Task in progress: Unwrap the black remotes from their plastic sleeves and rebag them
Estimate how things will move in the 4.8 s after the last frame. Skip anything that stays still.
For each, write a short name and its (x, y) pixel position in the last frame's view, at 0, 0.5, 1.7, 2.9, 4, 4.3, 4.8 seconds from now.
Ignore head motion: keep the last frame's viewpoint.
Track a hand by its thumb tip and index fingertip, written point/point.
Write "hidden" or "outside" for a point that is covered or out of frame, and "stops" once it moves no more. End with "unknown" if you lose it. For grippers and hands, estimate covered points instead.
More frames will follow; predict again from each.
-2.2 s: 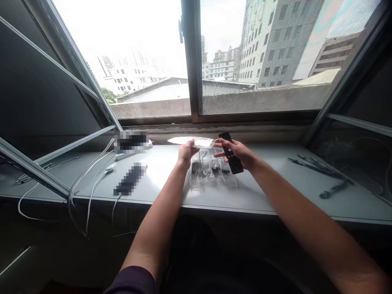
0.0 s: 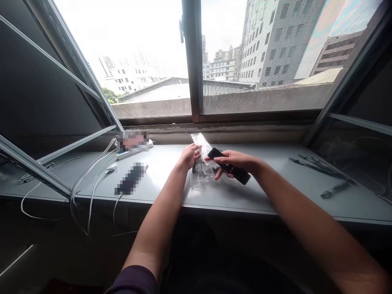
black remote control: (229, 166) (232, 156) (227, 147) (223, 142) (225, 144) stops
clear plastic sleeve: (202, 147) (175, 165) (162, 170) stops
left hand: (201, 146)/(200, 143) (175, 161)/(174, 152) (200, 138)/(203, 140) (196, 138)/(200, 141) stops
right hand: (212, 160)/(206, 162) (218, 142)/(215, 150) (226, 141)/(217, 142) (226, 140)/(219, 142) (227, 138)/(220, 140) (227, 137)/(221, 139) (227, 140)/(221, 140)

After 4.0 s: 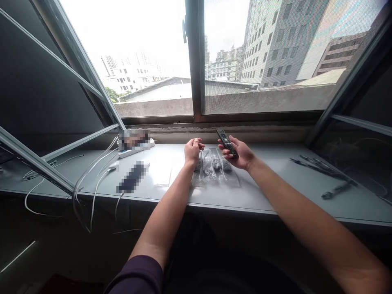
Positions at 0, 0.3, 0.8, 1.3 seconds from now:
right hand: (229, 138)/(222, 139) (229, 137)/(222, 139) (229, 140)/(223, 139) (221, 147)/(223, 142)

